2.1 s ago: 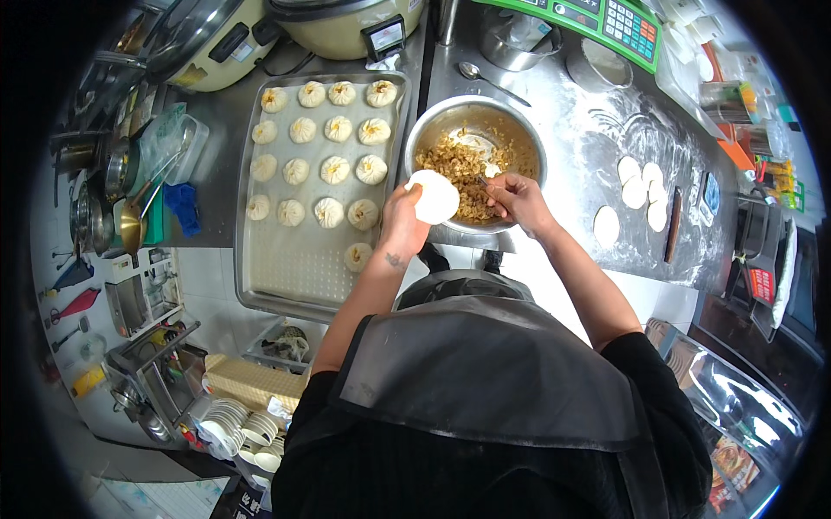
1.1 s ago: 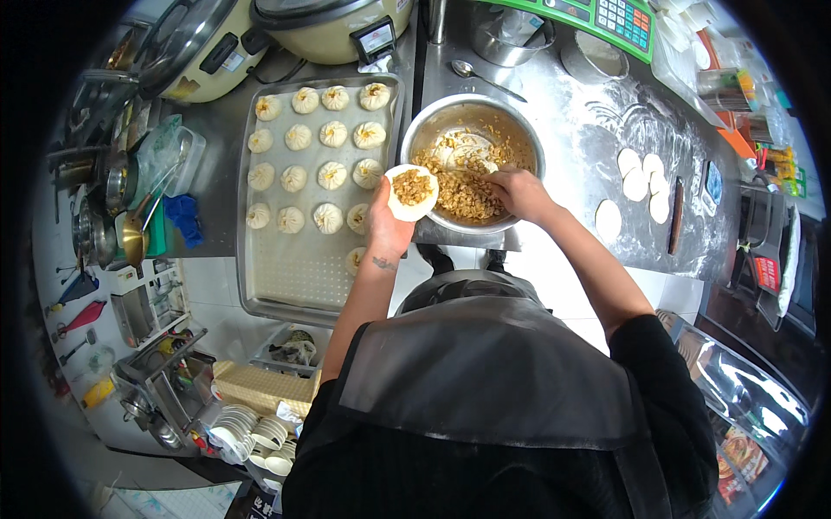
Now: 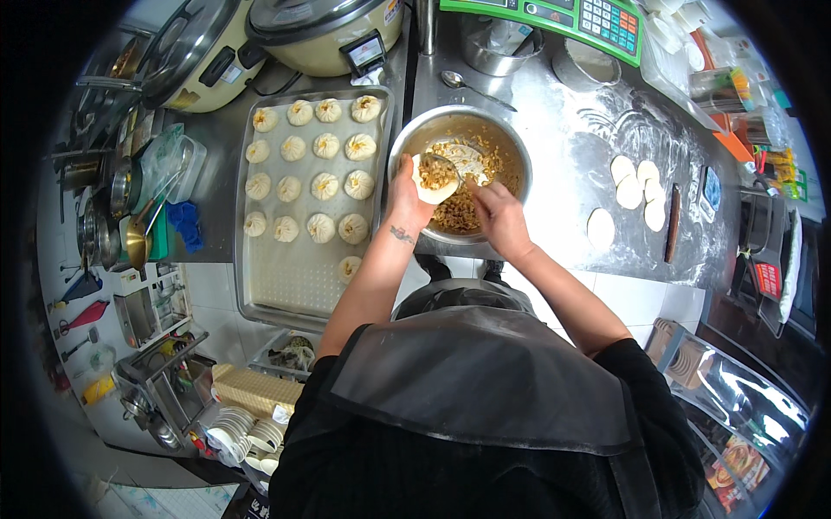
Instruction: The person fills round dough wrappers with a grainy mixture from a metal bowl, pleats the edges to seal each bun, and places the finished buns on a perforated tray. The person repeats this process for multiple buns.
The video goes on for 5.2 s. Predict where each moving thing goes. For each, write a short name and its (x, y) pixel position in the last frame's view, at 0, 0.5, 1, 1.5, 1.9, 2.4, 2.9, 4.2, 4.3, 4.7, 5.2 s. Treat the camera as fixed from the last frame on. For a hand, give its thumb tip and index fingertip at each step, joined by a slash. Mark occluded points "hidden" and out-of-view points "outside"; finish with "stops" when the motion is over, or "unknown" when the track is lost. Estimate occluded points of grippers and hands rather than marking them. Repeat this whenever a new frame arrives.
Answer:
round dough wrapper: (435, 176) (420, 187) (400, 205) (436, 178) (432, 179) (422, 190) (441, 172) stops
metal spoon: (460, 175) (487, 172) (458, 193) (456, 174) (469, 177) (473, 204) stops
left hand: (406, 156)/(431, 151) (391, 167)/(416, 161) (370, 187)/(396, 180) (407, 154)/(436, 148) (407, 153)/(429, 148) (422, 177)/(425, 163) (447, 161)/(446, 146) (448, 160)/(454, 155) (445, 157)/(454, 153) (451, 166)/(454, 159) (442, 160)/(446, 155)
right hand: (479, 202)/(468, 180) (507, 192)/(499, 177) (466, 197)/(460, 195) (478, 210)/(470, 187) (486, 205)/(481, 185) (465, 181)/(463, 180) (460, 156)/(457, 154) (468, 153)/(465, 146) (467, 152)/(465, 145) (461, 149)/(455, 140) (453, 154)/(448, 146)

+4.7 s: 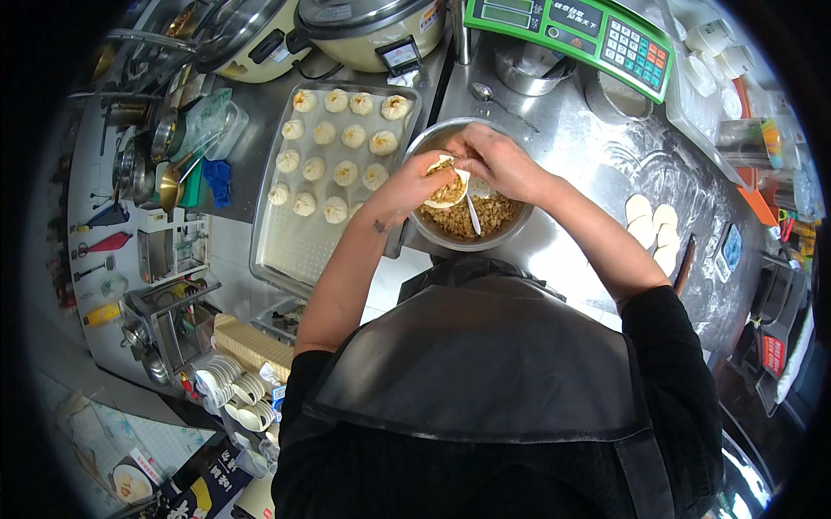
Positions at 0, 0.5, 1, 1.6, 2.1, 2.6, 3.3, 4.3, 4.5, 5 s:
left hand: (454, 175)/(461, 169) (447, 169)/(454, 164) (453, 173)/(457, 161) (447, 164)/(458, 165) (432, 153)/(445, 148) (441, 162)/(450, 153) (439, 161)/(446, 150) (449, 164)/(459, 154) (437, 153)/(450, 145) (446, 161)/(457, 150)

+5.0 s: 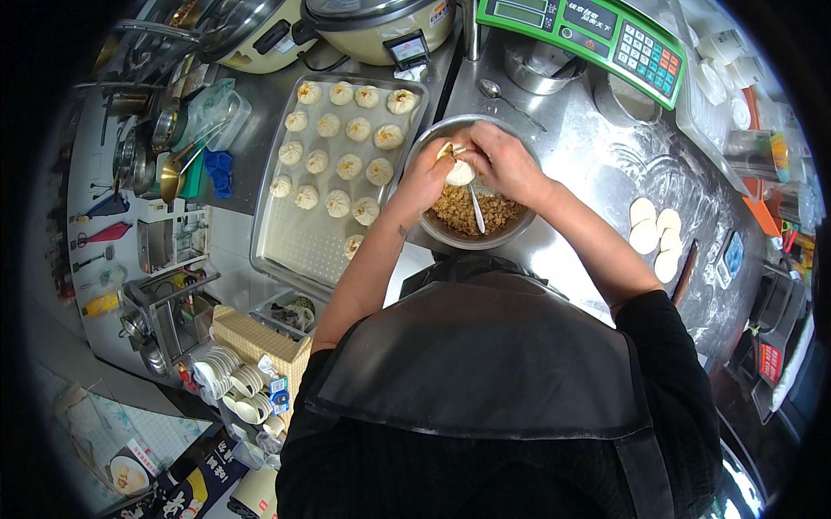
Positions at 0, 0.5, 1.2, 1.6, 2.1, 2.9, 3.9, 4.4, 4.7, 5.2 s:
round dough wrapper: (457, 167) (454, 172) (445, 172) (435, 179) (426, 187) (412, 212) (393, 244) (392, 240) stops
left hand: (452, 158)/(463, 147) (448, 147)/(465, 154) (401, 141)/(450, 150) (391, 128)/(447, 154) (385, 141)/(440, 155) (375, 183)/(420, 187) (362, 223)/(401, 222) (362, 218)/(400, 217) stops
right hand: (465, 153)/(460, 142) (464, 157)/(462, 147) (459, 163)/(455, 150) (452, 168)/(446, 157) (447, 179)/(436, 164) (448, 199)/(449, 182) (458, 148)/(456, 147) (443, 156)/(437, 158) (445, 171)/(443, 170) (442, 189)/(440, 184)

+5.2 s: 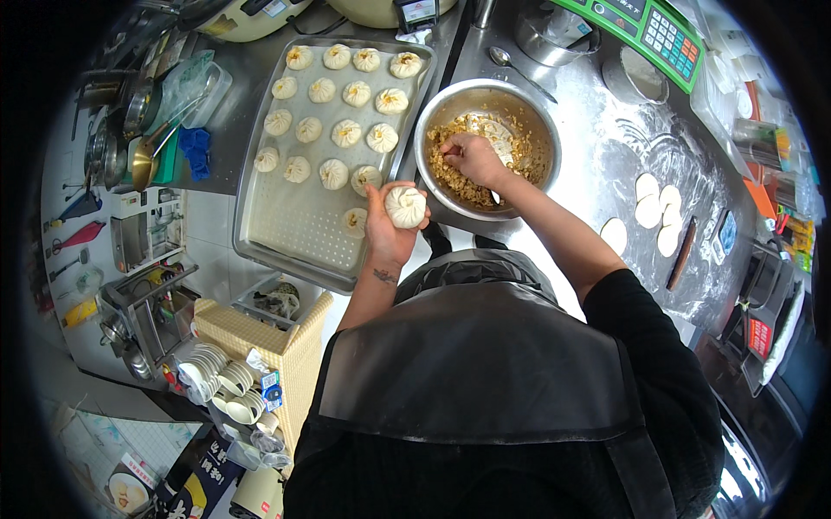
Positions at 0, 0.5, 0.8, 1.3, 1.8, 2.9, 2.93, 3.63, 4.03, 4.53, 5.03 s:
round dough wrapper: (405, 206) (406, 204) (416, 185) (413, 187) (361, 201) (320, 213) stops
metal spoon: (495, 195) (495, 195) (495, 195) (495, 195) (495, 195) (495, 195) (495, 195) (495, 195) (495, 195) (495, 195) (507, 144)
round dough wrapper: (613, 236) (613, 236) (613, 236) (613, 236) hidden hidden hidden (605, 233) (602, 225) (503, 240) (424, 217)
left hand: (364, 186)/(406, 183) (365, 183)/(408, 180) (372, 162)/(417, 160) (365, 161)/(416, 158) (322, 194)/(359, 173) (297, 208)/(323, 199) (299, 208)/(324, 200) (439, 168)/(433, 144) (547, 197)/(546, 188) (473, 215)/(486, 205) (413, 208)/(415, 191)
right hand: (447, 158)/(446, 152) (441, 153)/(442, 149) (431, 180)/(427, 172) (424, 181)/(419, 171) (383, 220)/(366, 186) (340, 210)/(321, 193) (340, 208)/(324, 191) (610, 227)/(624, 228) (599, 226)/(605, 225) (497, 162)/(502, 161) (529, 158)/(529, 157)

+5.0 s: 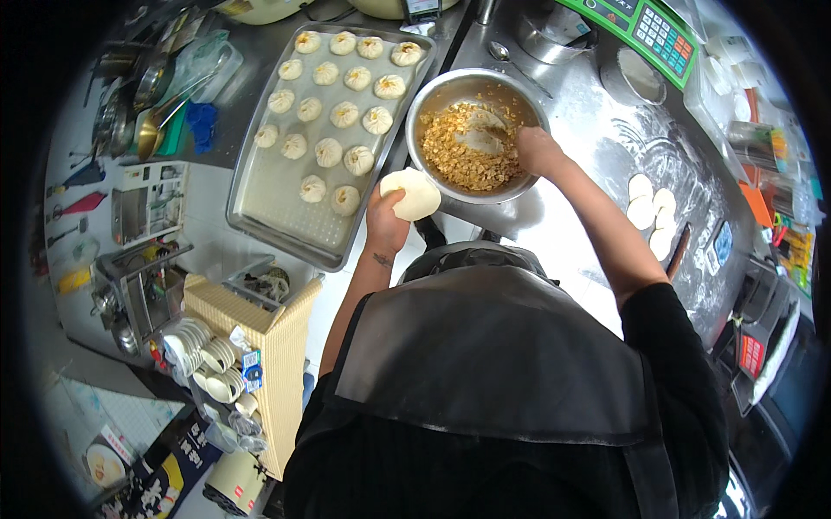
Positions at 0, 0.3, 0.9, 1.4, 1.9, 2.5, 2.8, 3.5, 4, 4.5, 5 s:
metal spoon: (499, 132) (510, 167) (478, 159) (501, 124) (466, 158) (474, 134) (476, 147) (478, 152) (474, 132) (493, 137) (479, 136)
round dough wrapper: (410, 195) (416, 189) (427, 165) (431, 151) (416, 151) (453, 131) (448, 137) (421, 145) (461, 124) (447, 125) (449, 125)
left hand: (402, 189)/(406, 173) (413, 181)/(422, 171) (415, 155)/(429, 148) (408, 136)/(426, 133) (395, 139)/(416, 135) (431, 109)/(457, 110) (428, 115)/(451, 116) (399, 126)/(420, 126) (439, 100)/(461, 103) (425, 107)/(446, 106) (444, 118)/(449, 109)
right hand: (521, 149)/(521, 149) (523, 184)/(524, 184) (486, 170)/(479, 172) (507, 143)/(504, 136) (476, 163)/(466, 162) (495, 179)/(489, 149) (497, 182)/(489, 156) (487, 159)/(478, 156) (493, 182)/(489, 147) (505, 158)/(503, 145) (486, 141)/(484, 149)

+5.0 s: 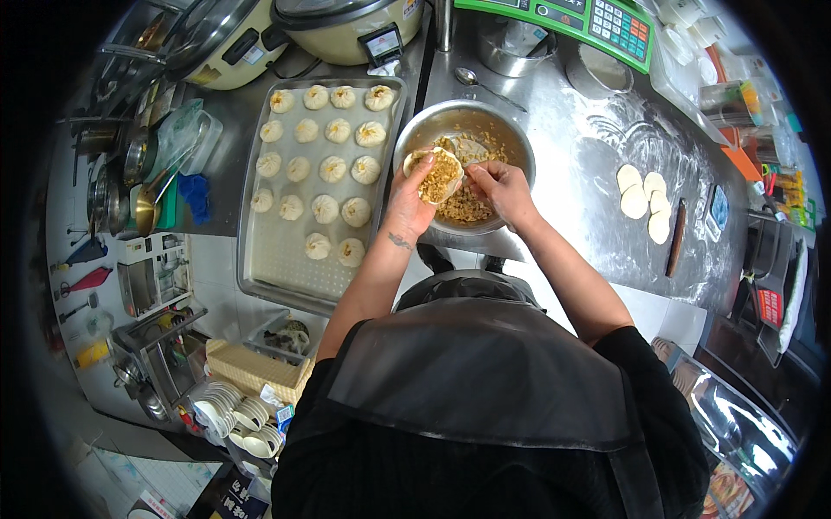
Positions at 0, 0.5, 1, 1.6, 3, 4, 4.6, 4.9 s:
left hand: (428, 159)/(431, 148) (446, 164)/(443, 150) (443, 166)/(442, 152) (443, 163)/(446, 149) (449, 163)/(459, 161) (440, 163)/(449, 162) (441, 150)/(446, 148) (448, 159)/(449, 154)
right hand: (473, 171)/(472, 179) (468, 166)/(466, 164) (466, 162)/(467, 158) (467, 158)/(468, 152) (461, 158)/(462, 150) (455, 160)/(454, 152) (461, 159)/(460, 153) (462, 152)/(461, 147)

